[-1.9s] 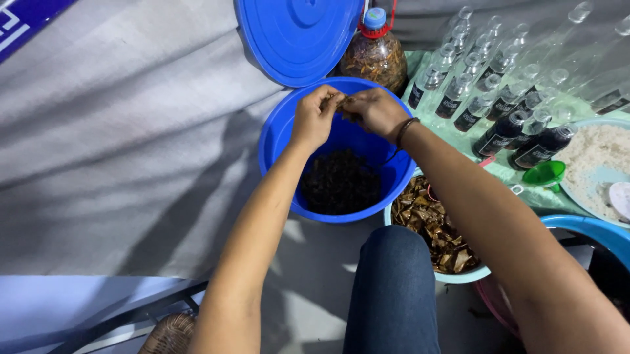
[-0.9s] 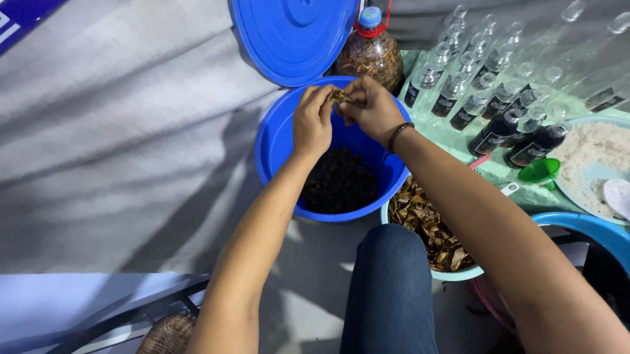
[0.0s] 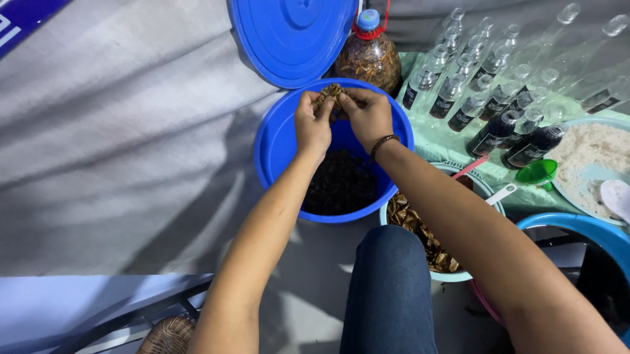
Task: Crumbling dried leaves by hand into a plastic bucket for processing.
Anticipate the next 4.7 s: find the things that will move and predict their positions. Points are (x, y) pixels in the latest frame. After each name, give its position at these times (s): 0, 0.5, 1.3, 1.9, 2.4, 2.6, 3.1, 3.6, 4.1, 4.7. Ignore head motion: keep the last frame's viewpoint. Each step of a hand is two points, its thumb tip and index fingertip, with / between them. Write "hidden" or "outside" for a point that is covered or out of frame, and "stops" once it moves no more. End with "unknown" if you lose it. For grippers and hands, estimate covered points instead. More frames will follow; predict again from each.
small bunch of dried brown leaves: (333, 95) (349, 96) (328, 103) (337, 106) (344, 111) (341, 112) (329, 107) (333, 106) (340, 119) (335, 168)
left hand: (331, 98)/(326, 100) (346, 111)/(339, 89) (330, 104)/(335, 103) (326, 101)/(332, 108) (343, 117)/(340, 82) (337, 112)/(339, 99) (327, 104)/(330, 111) (328, 97)/(331, 109) (336, 112)/(341, 107) (311, 152)/(317, 142)
right hand: (344, 97)/(343, 92) (345, 101)/(352, 89) (338, 113)/(332, 82) (331, 110)/(340, 123) (337, 98)/(336, 112) (339, 101)/(332, 94) (342, 112)/(330, 87) (332, 103)/(343, 116) (344, 118)/(345, 115) (359, 154)/(359, 138)

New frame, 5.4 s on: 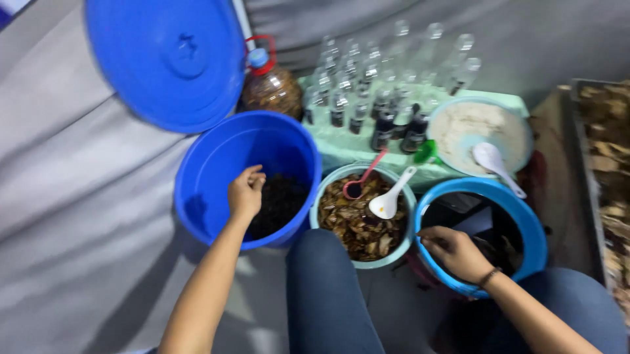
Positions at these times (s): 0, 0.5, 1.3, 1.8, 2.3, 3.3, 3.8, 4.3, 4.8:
left hand: (262, 181)/(261, 169) (409, 210)/(415, 197) (440, 234)/(440, 229) (434, 225)/(436, 224) (436, 228)/(439, 224) (439, 232)/(441, 227) (442, 235)/(446, 230) (446, 241)/(448, 236) (605, 295)/(625, 277)
right hand: (425, 246)/(419, 237) (616, 291)/(609, 275) (617, 336)/(614, 307) outside outside outside outside outside outside

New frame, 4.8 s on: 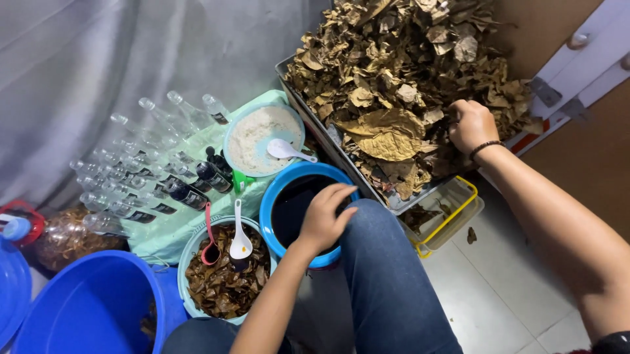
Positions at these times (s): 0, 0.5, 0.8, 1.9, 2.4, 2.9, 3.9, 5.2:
left hand: (357, 209)/(357, 188) (401, 185)/(394, 164) (404, 160)/(403, 143) (385, 155)/(382, 153) (384, 153)/(381, 154) (396, 159)/(382, 145) (385, 155)/(386, 153) (388, 155)/(387, 153)
right hand: (456, 126)/(452, 111) (474, 116)/(491, 82) (468, 119)/(481, 93) (431, 184)/(439, 173) (441, 174)/(441, 171) (418, 154)/(421, 149) (418, 193)/(425, 180) (430, 163)/(427, 155)

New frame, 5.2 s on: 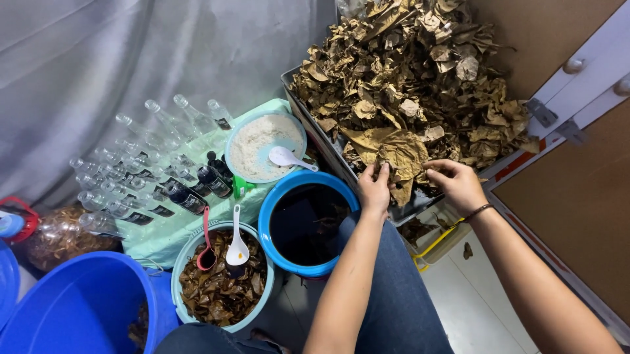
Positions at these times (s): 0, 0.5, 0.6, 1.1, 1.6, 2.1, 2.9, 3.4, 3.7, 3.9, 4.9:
handful of dried brown leaf pieces: (425, 177) (445, 164) (444, 162) (420, 164) (398, 163) (396, 164) (397, 166) (396, 165) (396, 164) (397, 164) (405, 165)
left hand: (385, 165)/(385, 163) (385, 165)/(385, 163) (385, 165)/(385, 163) (392, 167)/(389, 164) (385, 162)/(389, 165) (394, 170)/(390, 167) (394, 170)/(377, 160) (394, 168)/(378, 162) (394, 169)/(380, 162) (396, 166)/(381, 161) (406, 170)/(406, 169)
right hand: (426, 174)/(423, 166) (446, 169)/(447, 150) (453, 165)/(454, 149) (427, 170)/(435, 148) (403, 171)/(399, 163) (405, 166)/(404, 158) (474, 186)/(487, 176) (483, 176)/(487, 171) (474, 173)/(479, 166) (451, 171)/(460, 158) (410, 171)/(412, 163)

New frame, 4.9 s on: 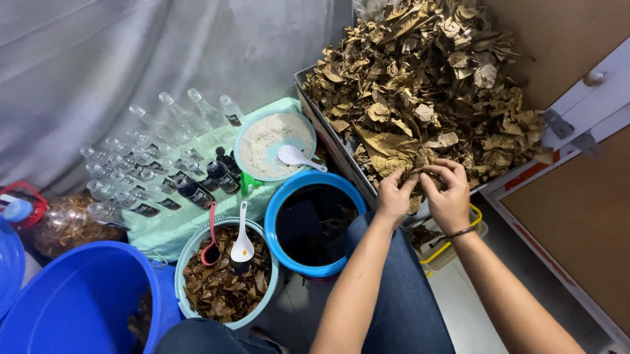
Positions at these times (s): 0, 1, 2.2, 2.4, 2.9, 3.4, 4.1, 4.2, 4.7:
handful of dried brown leaf pieces: (418, 169) (351, 167) (52, 259) (29, 272) outside outside outside outside outside
left hand: (419, 174)/(419, 173) (351, 173)/(347, 164) (41, 274)/(30, 249) (5, 290)/(6, 273) outside outside outside outside outside
right hand: (423, 176)/(425, 168) (361, 182)/(348, 168) (51, 261)/(58, 249) (18, 278)/(26, 268) outside outside outside outside outside

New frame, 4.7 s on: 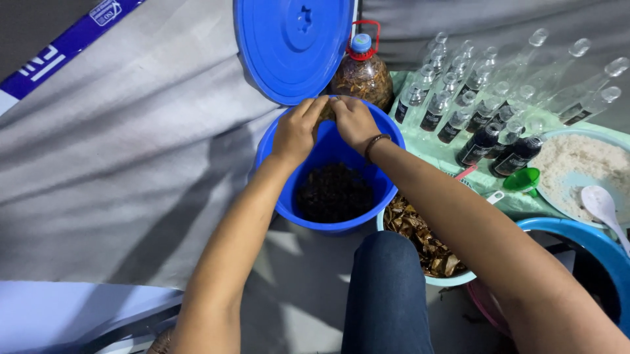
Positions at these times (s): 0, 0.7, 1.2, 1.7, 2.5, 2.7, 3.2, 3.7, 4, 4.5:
handful of dried brown leaf pieces: (328, 110) (321, 103) (315, 122) (335, 132) (324, 130) (323, 127) (328, 123) (327, 124) (333, 126) (341, 125)
left hand: (324, 114)/(328, 96) (324, 109)/(318, 104) (324, 118)/(324, 124) (319, 133)/(327, 123) (321, 125)/(318, 131) (321, 119)/(316, 129) (322, 127)/(320, 122) (324, 122)/(326, 126) (326, 124)/(330, 123) (324, 132)/(331, 126)
right hand: (331, 100)/(324, 101) (330, 105)/(327, 90) (324, 112)/(317, 107) (333, 134)/(338, 121) (325, 128)/(323, 134) (321, 124)/(318, 127) (331, 117)/(328, 116) (331, 117)/(336, 136) (336, 117)/(330, 130) (338, 124)/(347, 110)

